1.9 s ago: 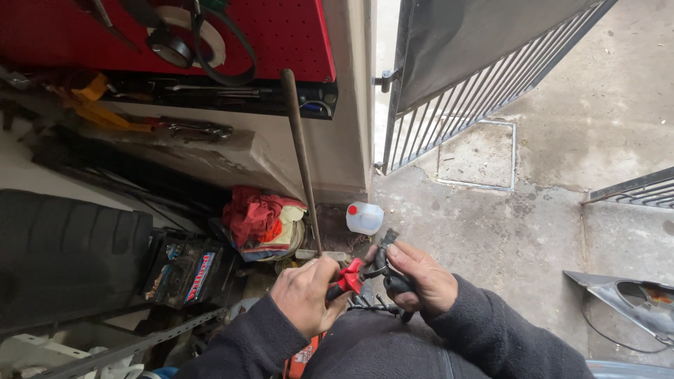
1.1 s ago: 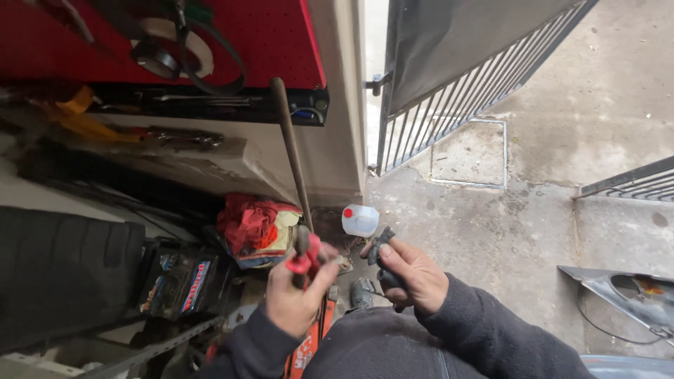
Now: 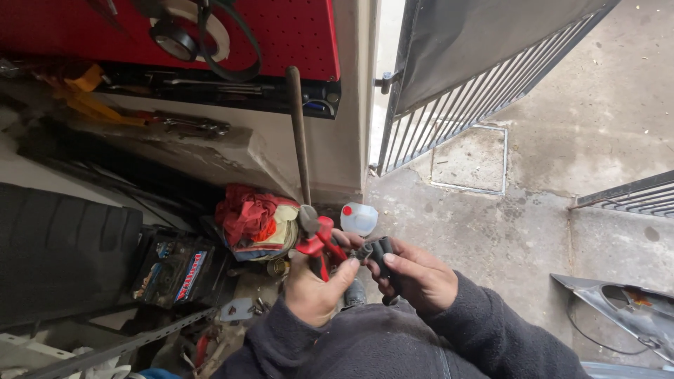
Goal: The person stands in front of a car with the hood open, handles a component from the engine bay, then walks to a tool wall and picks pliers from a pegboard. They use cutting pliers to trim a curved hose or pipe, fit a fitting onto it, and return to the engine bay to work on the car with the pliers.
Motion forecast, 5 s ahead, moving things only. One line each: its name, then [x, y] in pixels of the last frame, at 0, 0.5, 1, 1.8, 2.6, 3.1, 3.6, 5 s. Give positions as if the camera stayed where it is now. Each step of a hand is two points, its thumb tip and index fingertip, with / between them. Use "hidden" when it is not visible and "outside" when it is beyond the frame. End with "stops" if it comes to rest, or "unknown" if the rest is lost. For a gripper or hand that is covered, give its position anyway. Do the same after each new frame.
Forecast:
red-handled cutting pliers: [317, 242] [302, 244] [339, 246] [322, 335] [344, 279] [351, 278] [350, 278] [354, 271]
short black rubber hose pieces: [383, 256] [388, 255] [391, 241] [382, 243] [375, 249] [372, 250] [373, 249] [378, 246]
left hand: [354, 262]/[350, 245] [350, 254]/[343, 238] [360, 257]/[343, 238] [323, 355]/[332, 330] [337, 308]/[335, 285] [339, 308]/[341, 283] [338, 303]/[327, 270] [330, 296]/[345, 250]
right hand: [390, 256]/[373, 257] [394, 259]/[368, 249] [399, 241]/[376, 233] [390, 241]/[369, 238] [383, 247]/[357, 240] [377, 249]/[351, 240] [378, 248]/[355, 240] [381, 239]/[356, 235]

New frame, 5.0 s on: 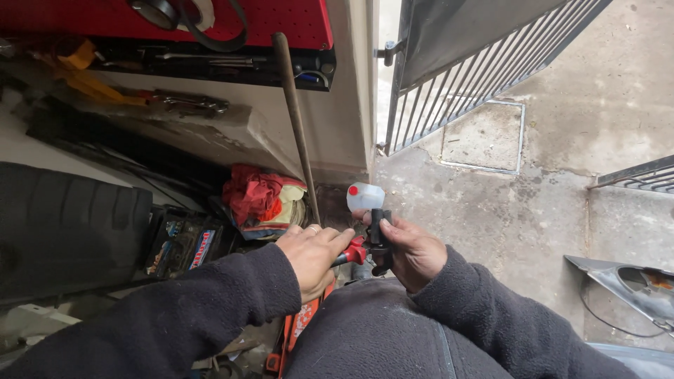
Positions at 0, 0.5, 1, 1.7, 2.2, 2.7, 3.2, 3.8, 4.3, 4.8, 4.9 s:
red-handled cutting pliers: [355, 251] [356, 251] [349, 249] [345, 250] [352, 249] [336, 250] [346, 291] [382, 290] [555, 337] outside outside
branched metal pipe with curved black hose: [379, 271] [377, 272] [379, 271] [374, 270] [370, 271] [373, 268] [370, 289] [407, 303] outside outside outside
short black rubber hose pieces: [380, 226] [378, 230] [379, 227] [374, 226] [374, 225] [378, 224] [389, 235] [478, 322] outside outside outside
left hand: [330, 274]/[346, 230] [328, 271]/[347, 227] [327, 263]/[327, 244] [340, 269]/[326, 253] [346, 271]/[331, 250] [312, 260]/[316, 242] [364, 299]/[358, 286] [408, 323]/[405, 296] [571, 365]/[561, 361] outside outside
right hand: [384, 220]/[358, 214] [382, 225]/[358, 217] [382, 223]/[359, 217] [381, 220]/[355, 216] [380, 220]/[354, 214] [384, 218]/[357, 215] [404, 233]/[380, 227] [482, 323]/[465, 301] outside outside outside

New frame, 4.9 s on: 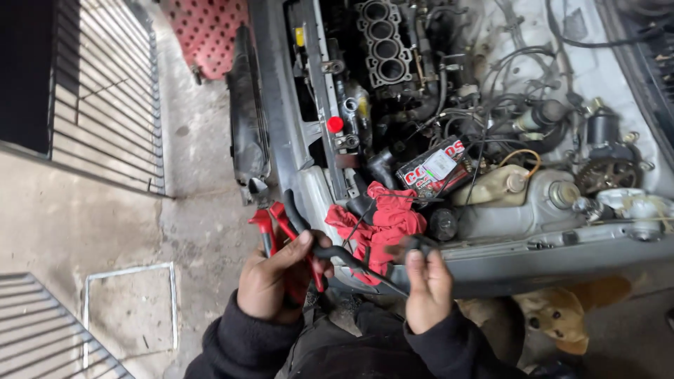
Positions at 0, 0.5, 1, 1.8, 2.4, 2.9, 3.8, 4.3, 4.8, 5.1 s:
red-handled cutting pliers: [272, 222] [297, 250] [259, 248] [226, 270] [83, 292] outside outside outside outside outside
branched metal pipe with curved black hose: [341, 256] [326, 242] [288, 259] [244, 281] [130, 302] [51, 273] outside outside outside outside
short black rubber hose pieces: [419, 247] [360, 232] [324, 240] [268, 273] [226, 279] [179, 266] [77, 155] [62, 115] [29, 76] [14, 60]
left hand: [300, 232]/[312, 232] [342, 255]/[328, 239] [299, 259]/[291, 259] [256, 295]/[255, 264] [136, 296]/[145, 291] [41, 254]/[58, 257] outside outside outside outside
right hand: [417, 251]/[407, 242] [359, 236]/[351, 232] [321, 249]/[313, 234] [273, 289]/[250, 273] [217, 295]/[208, 277] [171, 287]/[167, 274] [76, 161]/[70, 160] [58, 119]/[62, 119] [17, 81]/[29, 83] [1, 70]/[11, 69]

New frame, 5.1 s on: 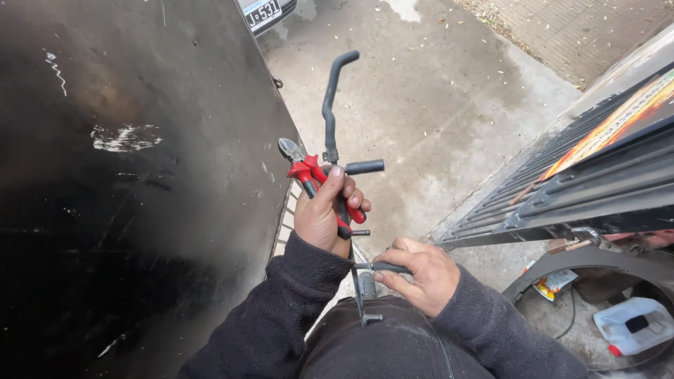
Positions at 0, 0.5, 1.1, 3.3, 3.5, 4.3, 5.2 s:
red-handled cutting pliers: [306, 172] [356, 113] outside hidden hidden hidden outside
branched metal pipe with curved black hose: [342, 213] [381, 157] outside hidden hidden outside outside
short black rubber hose pieces: [391, 267] [403, 228] [371, 44] hidden hidden hidden outside
left hand: [336, 168]/[339, 174] [391, 125]/[388, 133] outside unknown
right hand: [378, 281]/[376, 269] [389, 235]/[386, 224] [360, 41]/[355, 45] unknown

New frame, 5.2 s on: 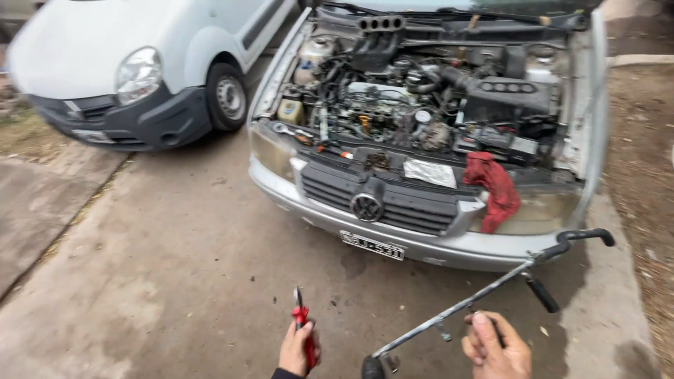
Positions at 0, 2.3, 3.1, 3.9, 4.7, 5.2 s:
red-handled cutting pliers: [302, 321] [370, 301] [423, 202] [423, 204] [431, 196] [428, 181]
branched metal pipe with curved black hose: [484, 293] hidden [480, 200] [433, 194] [479, 177] [506, 205]
short black rubber hose pieces: [491, 328] hidden [492, 207] hidden [488, 184] [514, 211]
black-handled knife: hidden [389, 276] [428, 189] [430, 192] [433, 184] [432, 177]
left hand: [312, 325]/[312, 322] [380, 316]/[377, 303] [433, 209]/[421, 205] [428, 212]/[418, 205] [439, 201]/[423, 200] [436, 184]/[424, 184]

